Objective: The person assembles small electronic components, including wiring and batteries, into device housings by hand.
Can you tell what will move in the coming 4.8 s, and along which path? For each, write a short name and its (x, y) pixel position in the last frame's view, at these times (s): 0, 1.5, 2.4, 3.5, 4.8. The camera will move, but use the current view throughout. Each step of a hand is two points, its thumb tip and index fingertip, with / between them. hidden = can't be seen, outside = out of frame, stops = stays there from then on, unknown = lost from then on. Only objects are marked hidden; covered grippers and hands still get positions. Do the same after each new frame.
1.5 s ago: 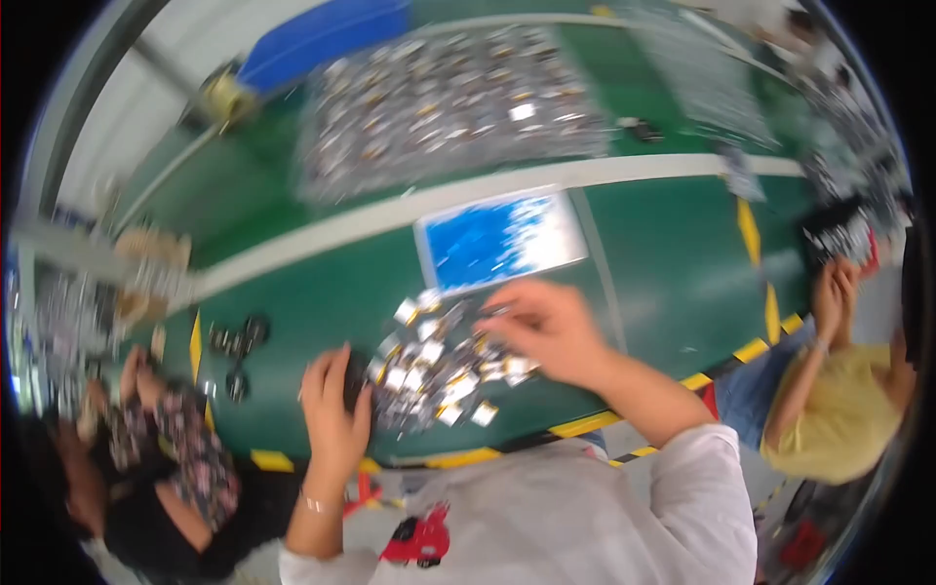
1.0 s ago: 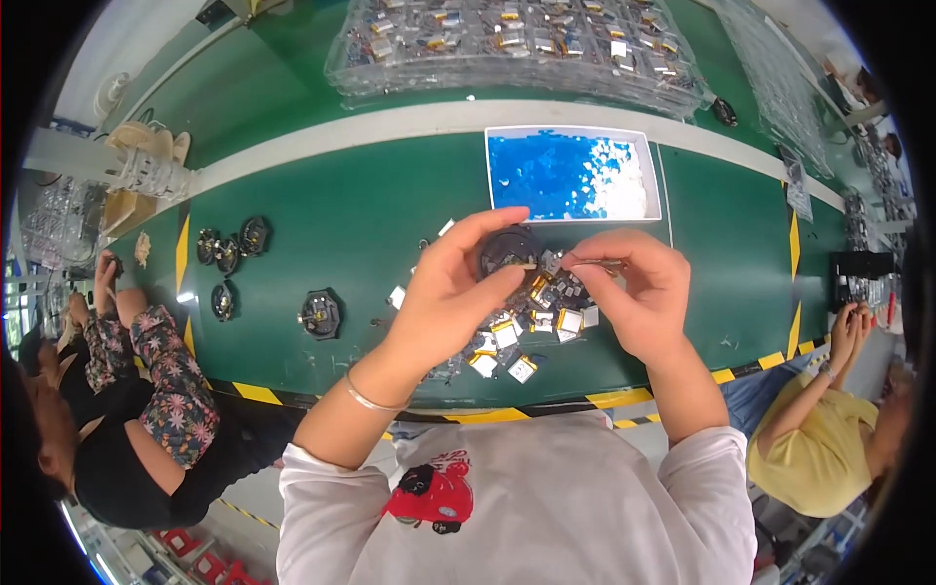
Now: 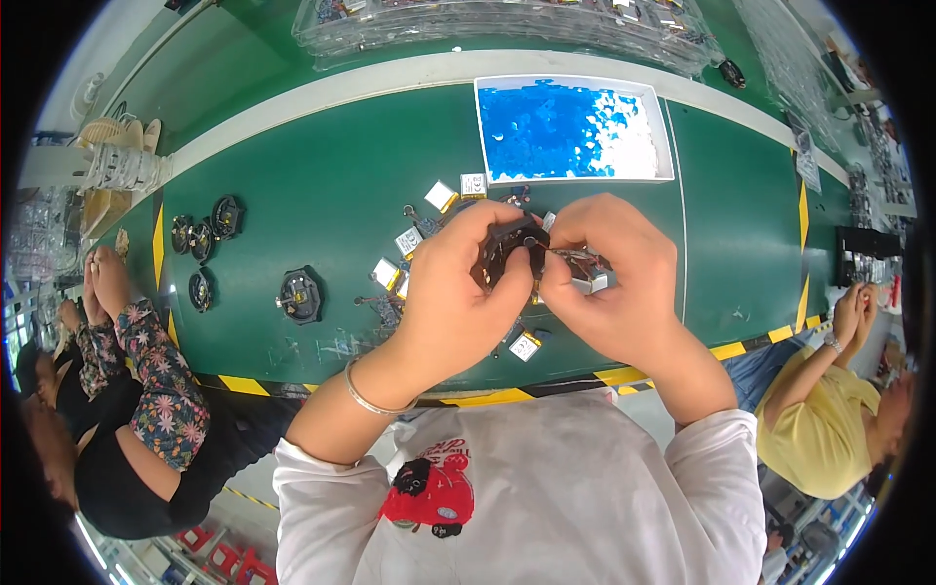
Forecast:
black round watch housing: (513, 252) (519, 254) (505, 260) (507, 285) (520, 260)
wired circuit board with battery: (584, 266) (584, 265) (547, 230) (500, 224) (547, 215)
left hand: (521, 251)/(520, 217) (518, 262)/(528, 233) (502, 243)/(510, 241) (525, 254)/(529, 243) (524, 259)/(542, 212)
right hand: (556, 260)/(560, 249) (560, 258)/(563, 247) (570, 248)/(563, 228) (552, 267)/(557, 264) (556, 266)/(559, 249)

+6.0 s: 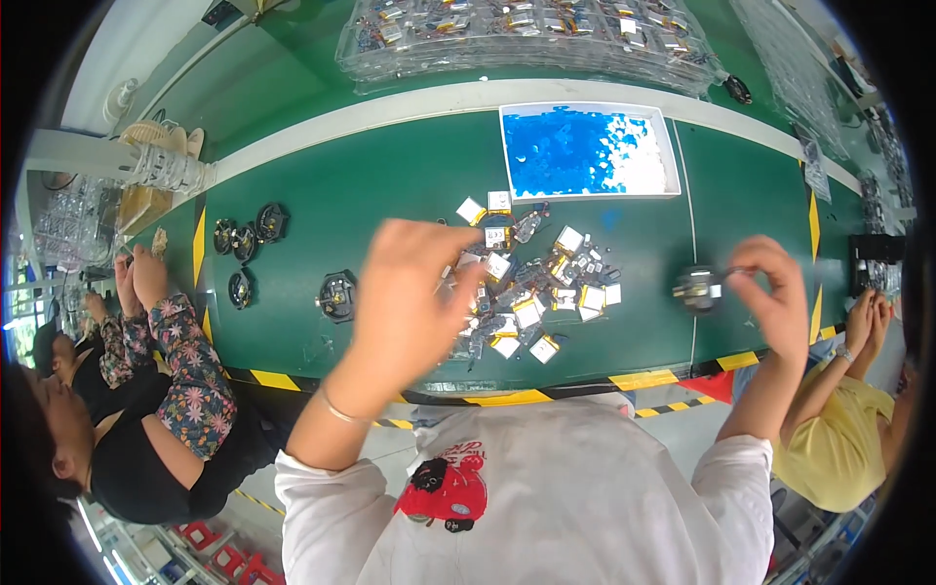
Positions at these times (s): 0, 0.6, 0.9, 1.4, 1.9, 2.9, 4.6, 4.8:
black round watch housing: (698, 288) (797, 267) stops
black round watch housing: (338, 295) (338, 295) (338, 295) (338, 295) (338, 295) (338, 295) (559, 227) (558, 227)
wired circuit board with battery: hidden hidden (493, 243) (570, 246) (561, 249) (548, 271) (611, 243) (614, 249)
left hand: (500, 290)/(499, 256) (453, 228)/(454, 221) (477, 219)/(474, 221) (565, 267)/(572, 250) (552, 273)/(558, 252) (542, 267)/(550, 244) (555, 232)/(564, 194) (554, 231)/(559, 195)
right hand: (718, 282)/(722, 274) (736, 213)/(739, 199) (565, 246)/(558, 215) (581, 240)/(560, 205) (583, 240)/(570, 218) (682, 171)/(665, 144) (589, 237)/(599, 230) (590, 239)/(600, 232)

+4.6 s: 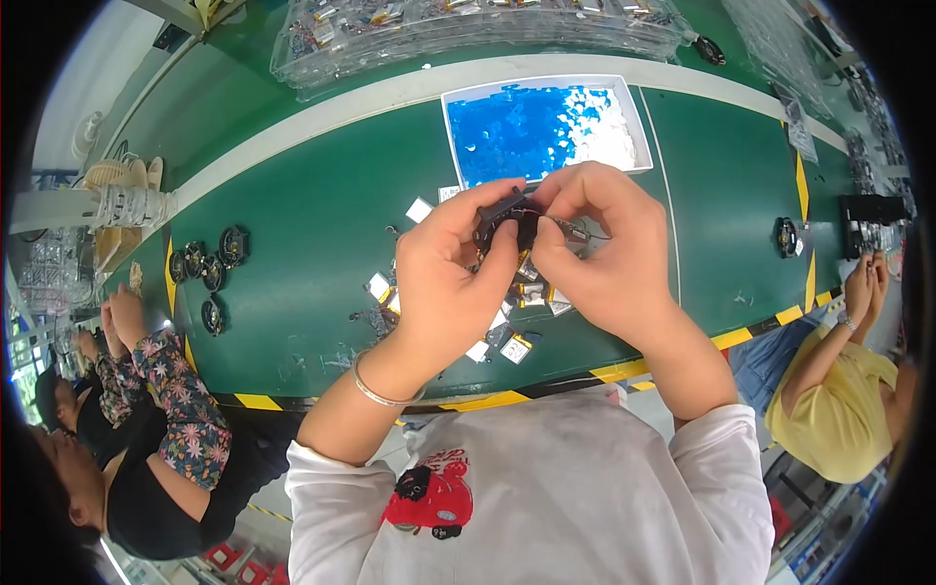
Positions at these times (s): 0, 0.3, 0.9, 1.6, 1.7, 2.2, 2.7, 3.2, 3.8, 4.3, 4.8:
black round watch housing: (507, 227) (505, 229) (504, 232) (502, 235) (507, 237) (514, 239) (511, 238) (485, 242) (473, 254) (479, 291) (458, 293)
wired circuit board with battery: (576, 234) (579, 240) (578, 242) (563, 247) (569, 246) (573, 252) (570, 248) (557, 255) (531, 235) (507, 222) (485, 217)
right hand: (551, 229)/(561, 221) (551, 231)/(561, 223) (549, 233)/(567, 224) (539, 240)/(556, 232) (544, 241)/(561, 232) (547, 239)/(561, 232) (543, 240)/(559, 230) (524, 245)/(539, 235) (531, 277)/(525, 232) (537, 230)/(528, 189) (536, 253)/(529, 232)

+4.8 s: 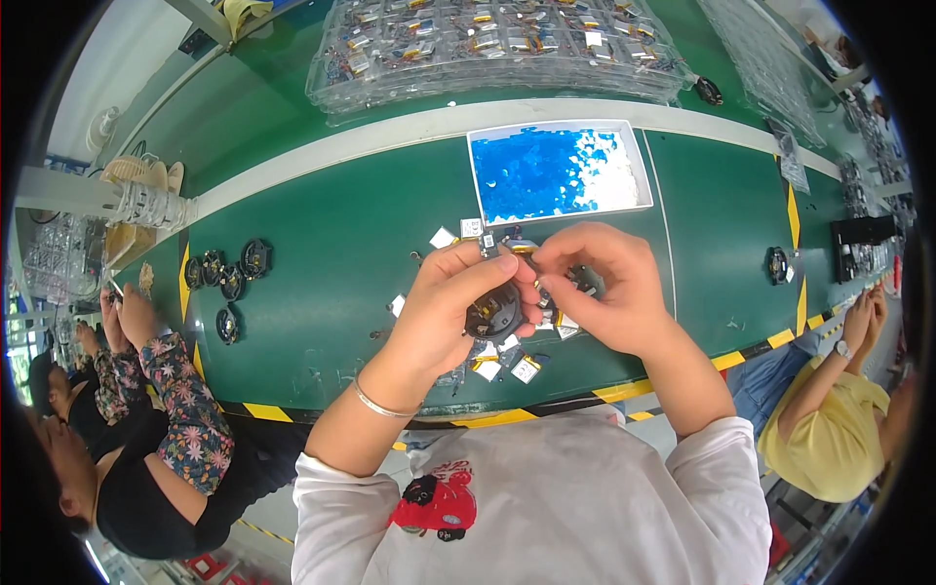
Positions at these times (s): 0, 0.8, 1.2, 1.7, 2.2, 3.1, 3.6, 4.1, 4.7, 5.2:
black round watch housing: (491, 307) (506, 308) (501, 308) (500, 315) (520, 304) (509, 302) (683, 304) (775, 307) stops
black round watch housing: (256, 259) (256, 259) (256, 259) (256, 259) (256, 259) (256, 259) (256, 259) (354, 252) (381, 253) (381, 253)
black round watch housing: (233, 281) (233, 281) (233, 281) (233, 281) (233, 281) (233, 281) (233, 281) (315, 271) (337, 274) (337, 274)
black round watch housing: (195, 272) (195, 272) (195, 272) (195, 272) (195, 272) (195, 272) (195, 272) (271, 225) (307, 212) (307, 212)
black round watch housing: (228, 323) (228, 323) (228, 323) (228, 323) (228, 323) (228, 323) (228, 323) (228, 323) (228, 323) (272, 313)
wired circuit board with battery: (506, 246) (511, 254) (499, 253) (502, 253) (559, 263) (535, 247) (717, 283) hidden hidden hidden
left hand: (508, 257)/(523, 274) (533, 286)/(540, 275) (526, 280)/(526, 276) (522, 273)/(530, 272) (530, 287)/(548, 257) (519, 274)/(539, 268) (452, 322)/(428, 267) (340, 257)/(309, 216) (476, 284)/(478, 266) (311, 317)/(278, 282)
right hand: (549, 280)/(544, 261) (569, 272)/(570, 266) (612, 256)/(602, 245) (552, 297)/(553, 279) (560, 304)/(563, 291) (585, 264)/(570, 255) (711, 289)/(707, 291) (692, 242)/(690, 224) (546, 274)/(537, 261) (608, 287)/(607, 273)

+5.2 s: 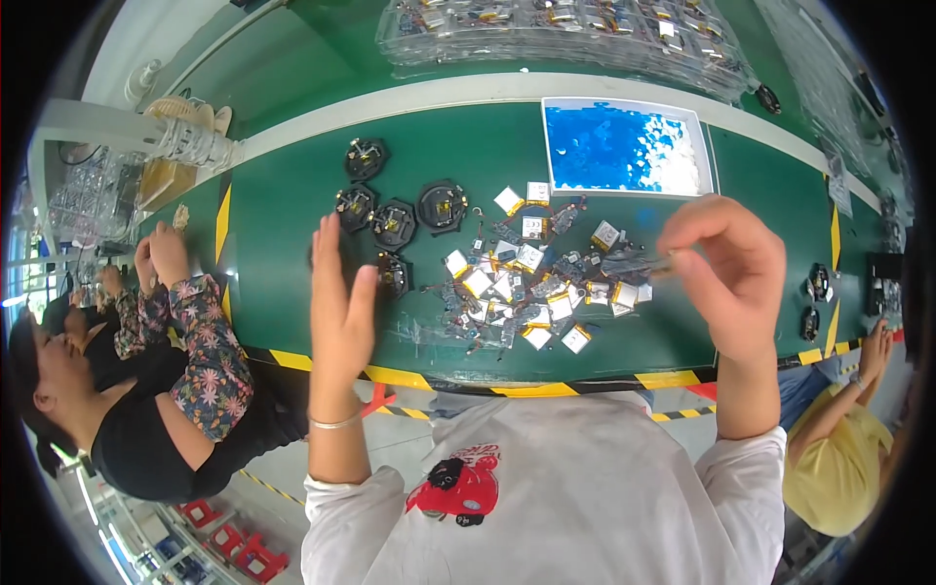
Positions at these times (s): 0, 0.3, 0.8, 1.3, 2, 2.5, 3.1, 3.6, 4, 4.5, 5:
black round watch housing: (313, 257) (347, 258) stops
wired circuit board with battery: (629, 265) (571, 261) (586, 242) (595, 243) (570, 251) (568, 233) (505, 200) (509, 199) (538, 209) (569, 221) (634, 233)
left hand: (353, 266)/(322, 228) (585, 274)/(587, 243) (585, 258)/(600, 251) (581, 251)/(599, 251) (565, 238)/(592, 237) (555, 220)/(580, 201) (494, 178)/(518, 168) (501, 175)/(530, 169) unknown
right hand: (670, 263)/(672, 248) (611, 241)/(606, 233) (605, 238)/(605, 214) (613, 240)/(612, 222) (713, 176)/(698, 154) (715, 177)/(715, 165) (592, 223)/(594, 219) (613, 220)/(606, 211) (614, 221)/(615, 217) (689, 182)/(688, 163) (632, 223)/(634, 207)

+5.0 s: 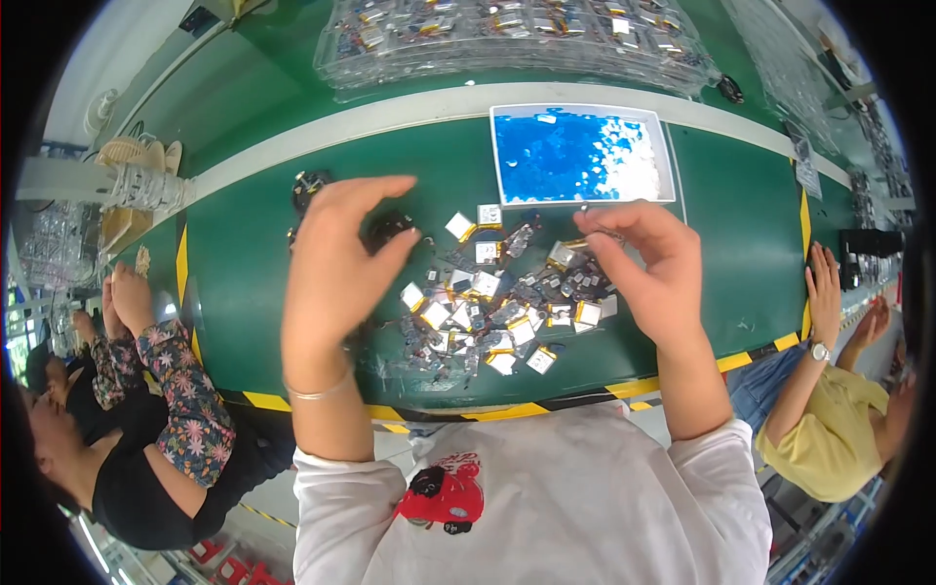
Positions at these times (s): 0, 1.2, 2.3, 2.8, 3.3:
black round watch housing: (389, 234) (530, 263) (505, 252) (520, 286) (523, 285)
wired circuit board with battery: (597, 252) (584, 287) (565, 248) (557, 249) (551, 262)
left hand: (414, 240)/(413, 191) (528, 262)/(540, 218) (520, 239)/(522, 228) (526, 271)/(525, 257) (546, 282)/(554, 248)
right hand: (594, 241)/(595, 225) (572, 270)/(569, 264) (550, 260)/(549, 233) (569, 266)/(573, 250) (577, 259)/(572, 236)

